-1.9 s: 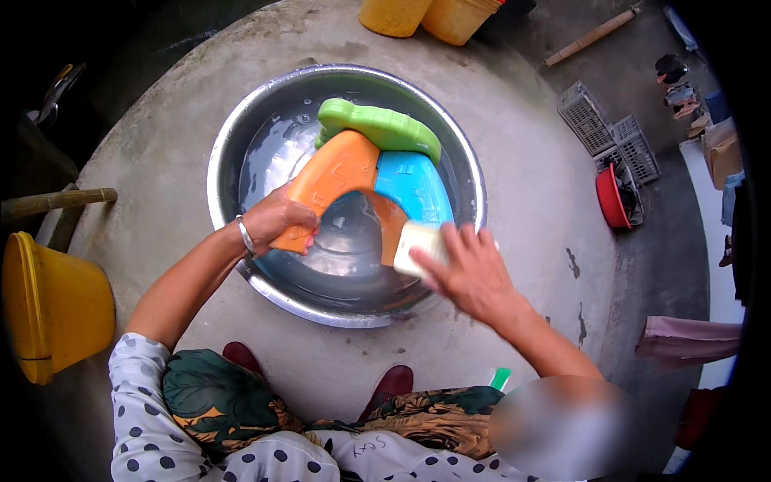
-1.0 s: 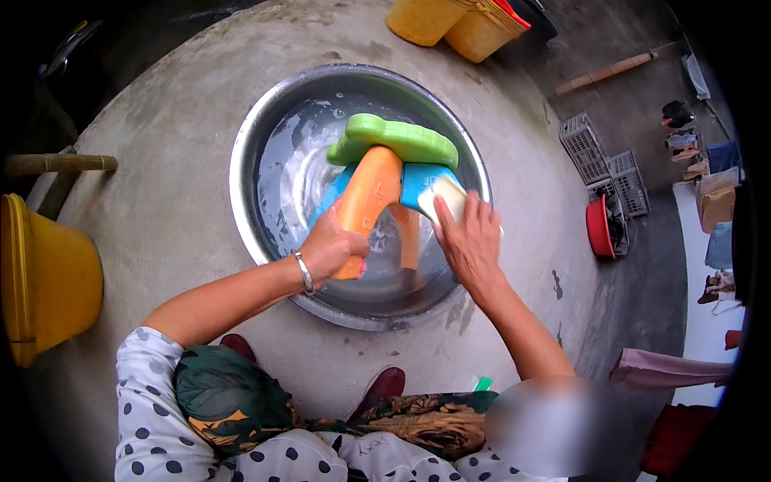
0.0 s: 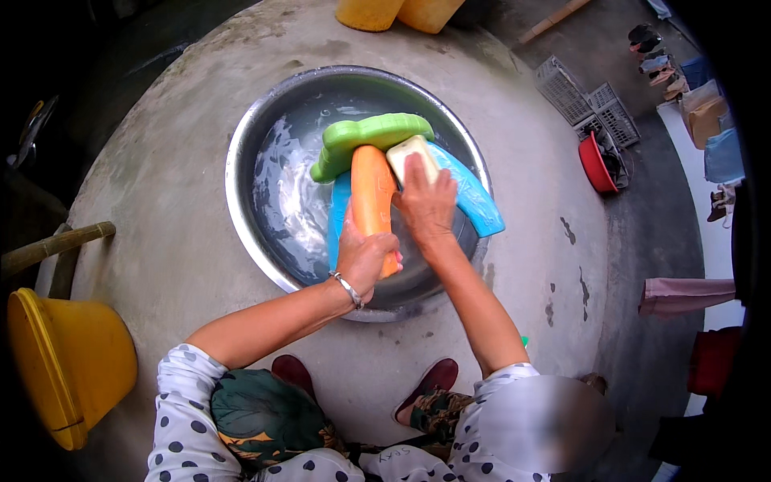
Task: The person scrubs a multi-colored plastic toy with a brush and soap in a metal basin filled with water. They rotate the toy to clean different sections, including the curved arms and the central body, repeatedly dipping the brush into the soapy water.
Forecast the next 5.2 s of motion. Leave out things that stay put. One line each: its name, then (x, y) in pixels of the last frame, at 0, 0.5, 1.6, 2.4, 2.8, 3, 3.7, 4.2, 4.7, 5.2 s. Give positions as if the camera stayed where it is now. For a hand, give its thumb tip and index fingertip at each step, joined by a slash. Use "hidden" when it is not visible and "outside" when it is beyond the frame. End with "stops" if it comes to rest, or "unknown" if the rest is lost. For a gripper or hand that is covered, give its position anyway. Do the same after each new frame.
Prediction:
green, orange and blue plastic toy stool: (385, 182) (383, 170) (394, 173) (389, 178) (384, 176) (369, 169) (384, 173) (377, 173) (377, 175) (360, 160)
cream scrub brush with red bristles: (416, 166) (384, 172) (357, 179) (414, 171) (438, 170) (476, 190) (431, 166) (453, 176) (440, 164) (460, 179)
left hand: (397, 243)/(377, 198) (377, 247)/(367, 207) (317, 193)/(356, 201) (380, 252)/(373, 213) (393, 243)/(366, 196) (384, 243)/(361, 197) (396, 245)/(365, 198) (387, 250)/(359, 200) (378, 251)/(364, 202) (294, 229)/(309, 214)
right hand: (408, 186)/(418, 159) (384, 185)/(386, 165) (359, 227)/(356, 193) (409, 197)/(411, 166) (437, 192)/(436, 161) (461, 207)/(469, 178) (430, 193)/(440, 160) (443, 197)/(452, 170) (424, 190)/(434, 159) (466, 187)/(454, 166)

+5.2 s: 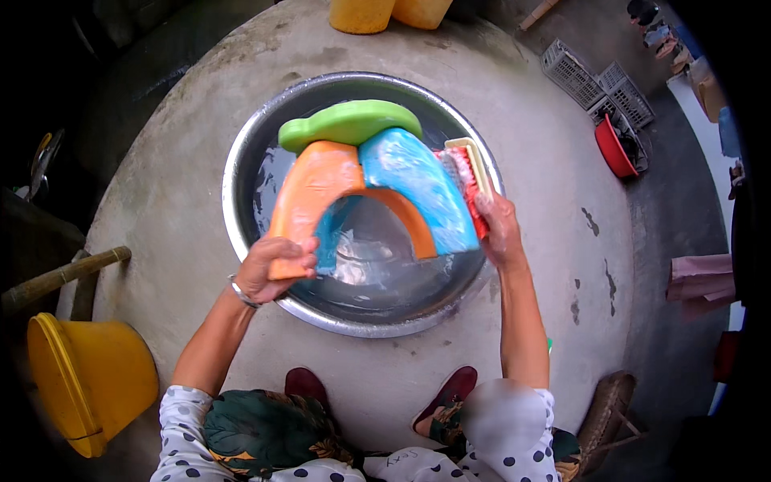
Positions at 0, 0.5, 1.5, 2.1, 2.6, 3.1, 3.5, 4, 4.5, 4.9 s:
green, orange and blue plastic toy stool: (360, 172) (309, 158) (275, 174) (289, 176) (281, 181) (276, 178) (265, 175) (267, 152) (278, 148) (280, 158)
cream scrub brush with red bristles: (470, 183) (366, 166) (290, 185) (293, 181) (239, 169) (279, 173) (262, 197) (236, 216) (255, 147) (277, 153)
left hand: (298, 249)/(313, 232) (247, 248)/(226, 217) (234, 243)/(222, 215) (178, 219)/(198, 192) (262, 276)/(245, 225) (260, 262)/(247, 227) (199, 219)/(231, 230) (188, 180)/(223, 187) (200, 182)/(232, 175) (213, 199)/(233, 198)
right hand: (475, 191)/(462, 168) (360, 195)/(352, 146) (272, 219)/(287, 175) (283, 203)/(298, 163) (232, 209)/(252, 154) (268, 199)/(281, 159) (259, 228)/(268, 187) (234, 261)/(247, 209) (240, 196)/(264, 137) (263, 175)/(282, 140)

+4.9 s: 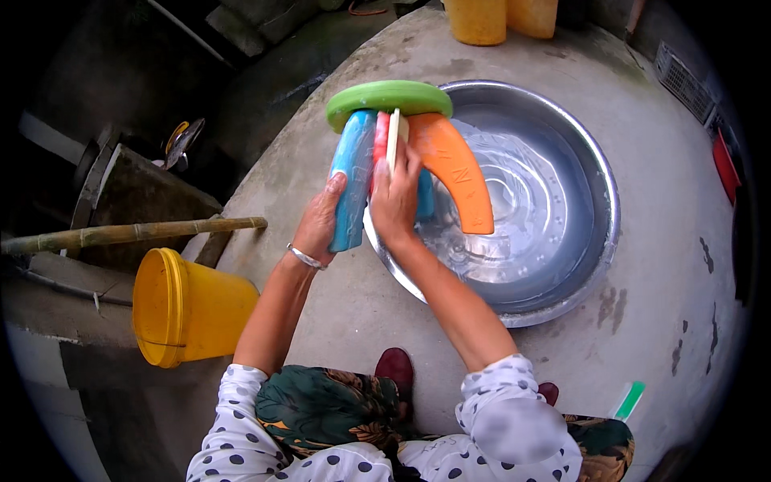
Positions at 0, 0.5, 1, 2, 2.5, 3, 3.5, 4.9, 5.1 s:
green, orange and blue plastic toy stool: (394, 148) (382, 153) (388, 147) (356, 139) (376, 132) (373, 134) (382, 132) (400, 121) (400, 120)
cream scrub brush with red bristles: (392, 145) (368, 227) (382, 205) (379, 224) (420, 194) (418, 157) (424, 223) (414, 148) (418, 184)
left hand: (336, 173)/(355, 179) (344, 197)/(349, 191) (360, 209)/(359, 195) (348, 175)/(391, 171) (384, 164)/(422, 165) (379, 160)/(418, 156) (392, 172)/(435, 175) (422, 159)/(458, 148) (428, 167)/(453, 151)
right hand: (379, 160)/(396, 135) (370, 229)/(357, 220) (387, 189)/(368, 195) (408, 243)/(371, 230) (441, 217)/(407, 196) (427, 195)/(413, 156) (440, 247)/(410, 221) (453, 174)/(408, 150) (451, 211)/(416, 188)

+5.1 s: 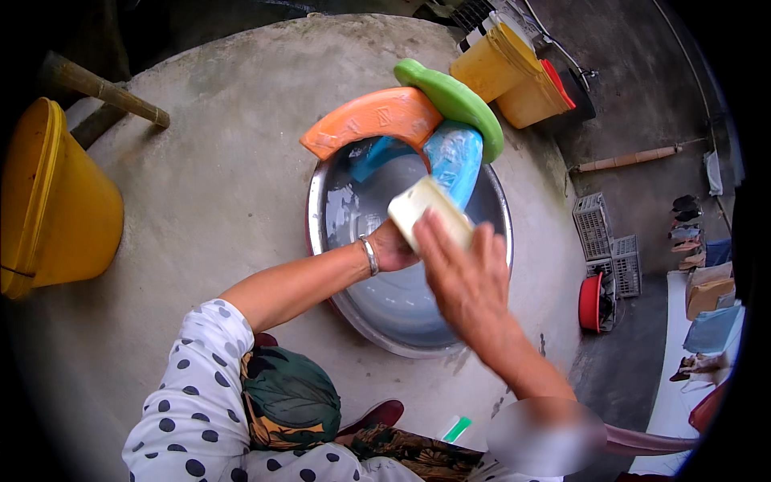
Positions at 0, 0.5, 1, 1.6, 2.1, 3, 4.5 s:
green, orange and blue plastic toy stool: (430, 140) (436, 159) (433, 158) (397, 136) (426, 159) (435, 188) (472, 229)
cream scrub brush with red bristles: (431, 221) (491, 188) (472, 206) (424, 166) (433, 201) (486, 204) (505, 251)
left hand: (425, 198)/(452, 199) (446, 226)/(463, 231) (437, 243)/(438, 231) (326, 132)/(307, 96) (368, 163)/(370, 158) (436, 210)/(431, 204) (478, 299)/(474, 268)
right hand: (445, 261)/(431, 225) (488, 215)/(497, 182) (458, 213)/(475, 191) (416, 176)/(429, 156) (439, 200)/(434, 192) (476, 223)/(496, 198) (505, 280)/(507, 248)

